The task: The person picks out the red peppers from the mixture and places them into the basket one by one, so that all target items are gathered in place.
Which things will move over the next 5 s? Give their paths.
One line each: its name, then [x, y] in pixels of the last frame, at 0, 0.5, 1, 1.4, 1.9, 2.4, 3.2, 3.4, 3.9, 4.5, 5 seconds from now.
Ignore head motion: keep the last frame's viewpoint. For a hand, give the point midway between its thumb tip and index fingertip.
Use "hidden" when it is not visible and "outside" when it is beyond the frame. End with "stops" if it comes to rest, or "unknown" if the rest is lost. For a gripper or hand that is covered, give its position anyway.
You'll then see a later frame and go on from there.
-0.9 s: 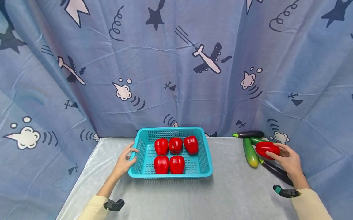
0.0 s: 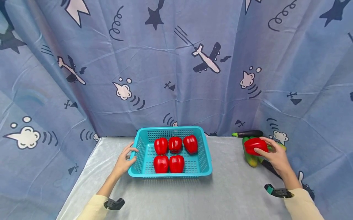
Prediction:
red bell pepper: [255, 147] [247, 145] [236, 143] [223, 143] [214, 143] [205, 144] [196, 151] [194, 153] [193, 156] [193, 159] [193, 159]
right hand: [263, 142] [255, 140] [243, 137] [233, 138] [222, 139] [213, 139] [204, 147] [203, 149] [201, 152] stops

